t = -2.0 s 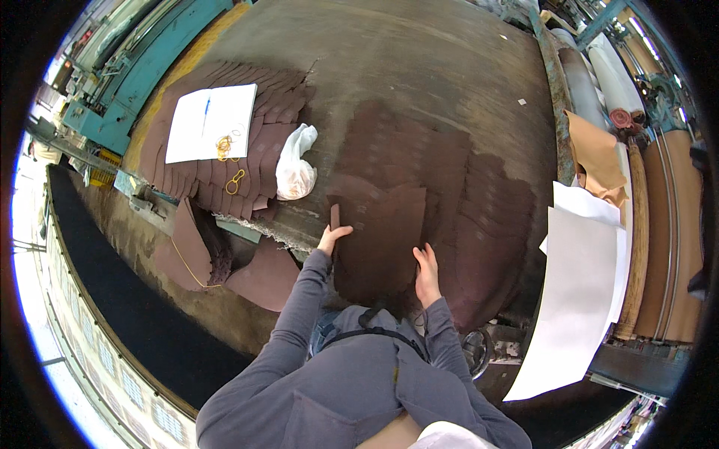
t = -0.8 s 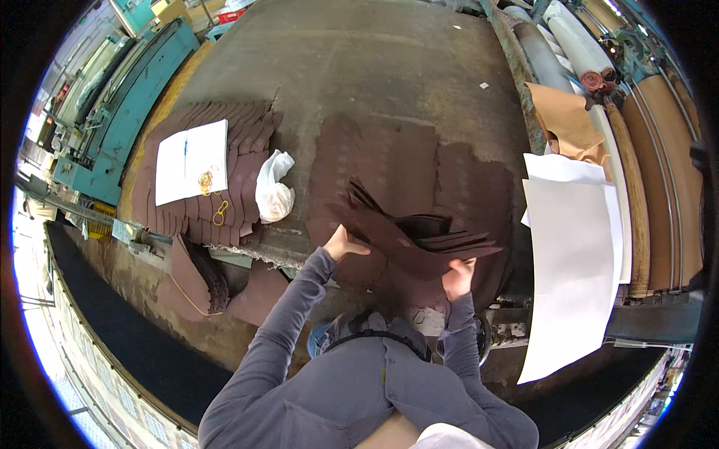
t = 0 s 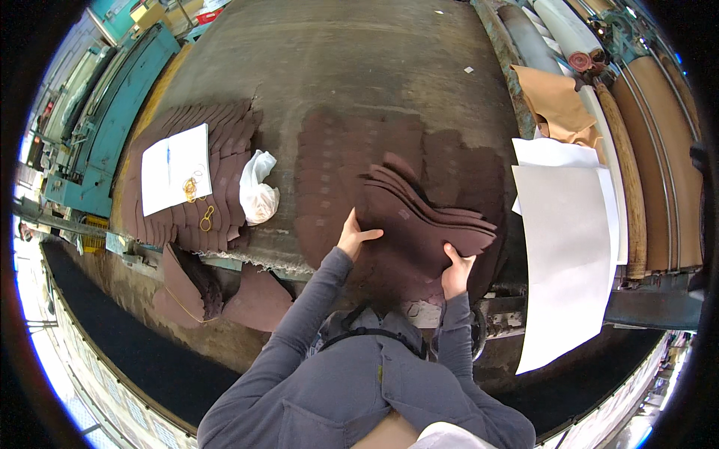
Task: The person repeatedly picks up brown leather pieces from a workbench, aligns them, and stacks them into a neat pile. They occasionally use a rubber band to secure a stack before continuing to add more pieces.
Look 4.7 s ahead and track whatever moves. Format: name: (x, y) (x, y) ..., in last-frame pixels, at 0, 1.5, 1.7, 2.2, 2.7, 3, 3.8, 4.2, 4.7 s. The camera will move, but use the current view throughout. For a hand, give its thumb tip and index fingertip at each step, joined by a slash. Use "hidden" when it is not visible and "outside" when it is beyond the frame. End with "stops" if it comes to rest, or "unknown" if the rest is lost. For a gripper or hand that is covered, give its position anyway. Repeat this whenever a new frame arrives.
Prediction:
stack of brown leather pieces: (416, 227) (410, 224) (407, 224) (408, 216) (408, 226) (410, 236) (398, 209) (409, 206) (412, 243)
left hand: (379, 231)/(364, 206) (383, 215)/(366, 207) (382, 213)/(362, 213) (374, 223)/(374, 209) (380, 240)/(374, 210) (377, 248)/(374, 210) (376, 218)/(363, 191) (368, 245)/(355, 182) (361, 242)/(353, 186)
right hand: (444, 246)/(465, 231) (438, 227)/(453, 217) (436, 219)/(452, 219) (430, 240)/(441, 219) (428, 254)/(447, 229) (422, 255)/(437, 232) (483, 225)/(521, 201) (505, 226)/(509, 186) (486, 223)/(463, 194)

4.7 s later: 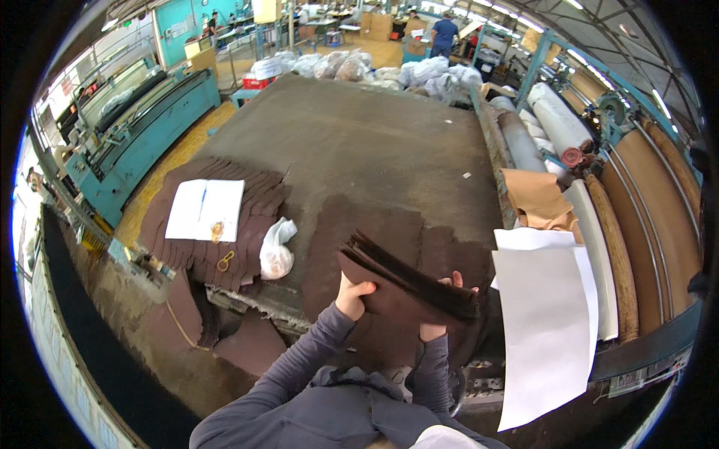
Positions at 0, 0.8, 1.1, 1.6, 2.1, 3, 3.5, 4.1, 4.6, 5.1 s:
stack of brown leather pieces: (404, 290) (283, 348) (246, 334) (248, 351) (257, 346) (247, 340) stops
stack of brown leather pieces: hidden hidden hidden hidden hidden hidden (382, 262) (378, 243) (367, 316) (339, 304)
left hand: (366, 286)/(364, 250) (290, 344)/(272, 314) (233, 346)/(222, 322) (252, 319)/(247, 319) (265, 313)/(249, 311) (330, 300)/(331, 298) (354, 253)/(339, 251) (351, 250)/(348, 225) (338, 306)/(332, 296) (318, 316)/(294, 304)
right hand: (465, 293)/(447, 271) (326, 344)/(329, 320) (338, 339)/(335, 315) (279, 368)/(297, 351) (283, 363)/(305, 360) (427, 294)/(428, 292) (414, 237)/(414, 242) (401, 251)/(406, 243) (397, 316)/(401, 310) (354, 290)/(360, 291)

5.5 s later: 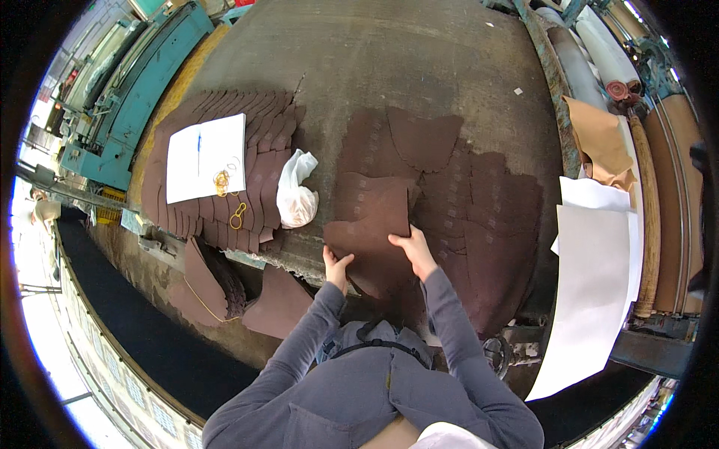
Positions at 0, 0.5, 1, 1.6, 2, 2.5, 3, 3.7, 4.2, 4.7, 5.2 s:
stack of brown leather pieces: (374, 240) (435, 269) (424, 263) (404, 265) (405, 260) (400, 268) (409, 261) (469, 256) (448, 261) (350, 283) (288, 297)
left hand: (352, 256)/(330, 242) (392, 277)/(390, 230) (398, 264)/(394, 249) (377, 253)/(376, 251) (376, 255)/(378, 252) (362, 243)/(375, 245) (363, 247)/(376, 243) (427, 274)/(431, 228) (410, 272)/(409, 217) (314, 287)/(301, 274) (272, 313)/(264, 318)
right hand: (391, 237)/(391, 227) (459, 292)/(484, 258) (453, 274)/(459, 265) (508, 234)/(514, 236) (502, 221)/(504, 219) (523, 228)/(529, 216) (445, 256)/(456, 246) (481, 277)/(511, 250) (472, 276)/(487, 263) (392, 267)/(408, 247) (336, 307)/(337, 280)

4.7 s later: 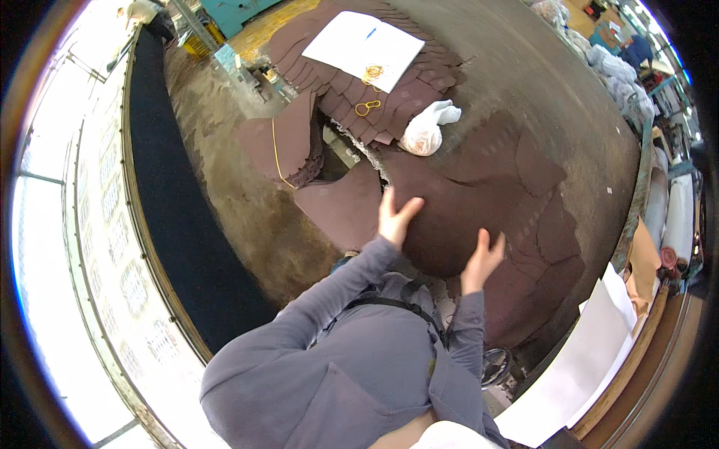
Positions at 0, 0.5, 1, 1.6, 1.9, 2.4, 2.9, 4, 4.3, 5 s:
stack of brown leather pieces: (444, 219) (342, 207) (336, 195) stops
stack of brown leather pieces: hidden hidden hidden (523, 168) (512, 174) (505, 178) (518, 220) (461, 209) (464, 214) (466, 223)
left hand: (416, 201)/(402, 186) (317, 211)/(302, 212) (446, 184)/(436, 182) (460, 175)/(443, 167) (468, 148)/(458, 154) (496, 160)/(491, 157) (492, 209)/(499, 182) (440, 203)/(438, 196) (443, 205)/(440, 199) (437, 178)/(451, 198)
right hand: (481, 230)/(494, 226) (398, 237)/(411, 217) (532, 237)/(525, 231) (535, 182)/(541, 188) (527, 185)/(531, 187) (526, 182)/(525, 184) (532, 255)/(550, 245) (514, 273)/(516, 277) (525, 281)/(538, 279) (485, 244)/(492, 246)

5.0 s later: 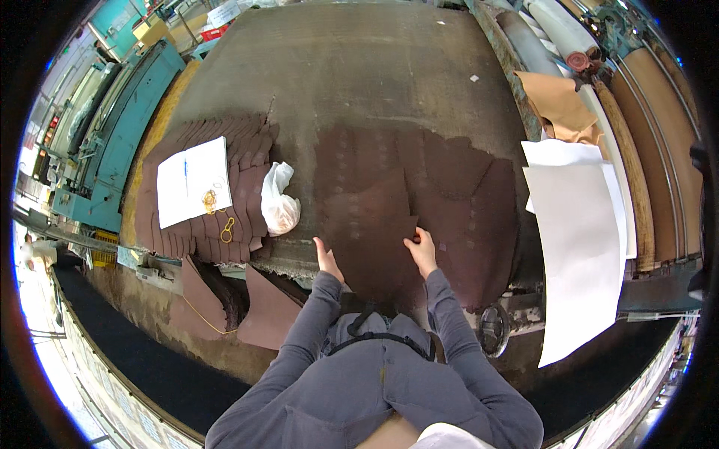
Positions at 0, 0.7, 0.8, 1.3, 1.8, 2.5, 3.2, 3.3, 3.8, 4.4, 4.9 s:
stack of brown leather pieces: (373, 239) (417, 228) (409, 243) (410, 240) (395, 258) (373, 250) (372, 247) (371, 247) (371, 247) (376, 243) (385, 245)
left hand: (315, 235)/(345, 233) (379, 253)/(364, 218) (372, 254)/(356, 212) (379, 254)/(369, 225) (373, 268)/(373, 249) (350, 256)/(349, 256) (350, 255)/(349, 255) (349, 255)/(349, 255) (349, 251)/(353, 252) (350, 247)/(355, 244) (334, 243)/(351, 245)
right hand: (404, 237)/(415, 230) (444, 244)/(460, 204) (435, 255)/(453, 215) (438, 258)/(452, 234) (422, 266)/(419, 253) (451, 170)/(458, 163) (454, 188)/(472, 182) (454, 177)/(469, 178) (437, 175)/(435, 176) (434, 163)/(435, 153) (415, 239)/(417, 233)

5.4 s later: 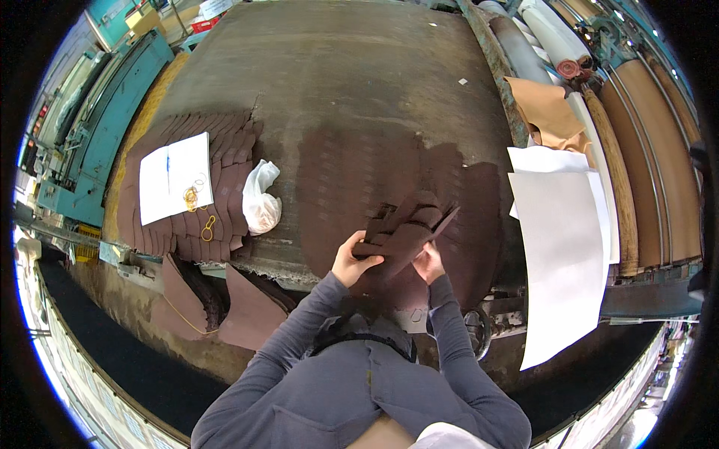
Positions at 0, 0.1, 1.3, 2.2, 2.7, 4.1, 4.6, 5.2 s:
stack of brown leather pieces: (402, 236) (402, 234) (403, 264) (250, 316) (239, 307) stops
stack of brown leather pieces: hidden hidden hidden hidden hidden (379, 210) (379, 201) (388, 182)
left hand: (383, 259)/(375, 236) (377, 258)/(369, 233) (375, 271)/(362, 229) (249, 335)/(240, 332) (237, 300)/(205, 305) (340, 183)/(330, 180) (340, 180)/(328, 174) (366, 170)/(364, 162)
right hand: (425, 243)/(423, 228) (428, 242)/(432, 223) (409, 273)/(417, 246) (344, 285)/(342, 269) (383, 271)/(382, 263) (411, 156)/(416, 163) (431, 153)/(407, 159) (414, 189)/(410, 187)

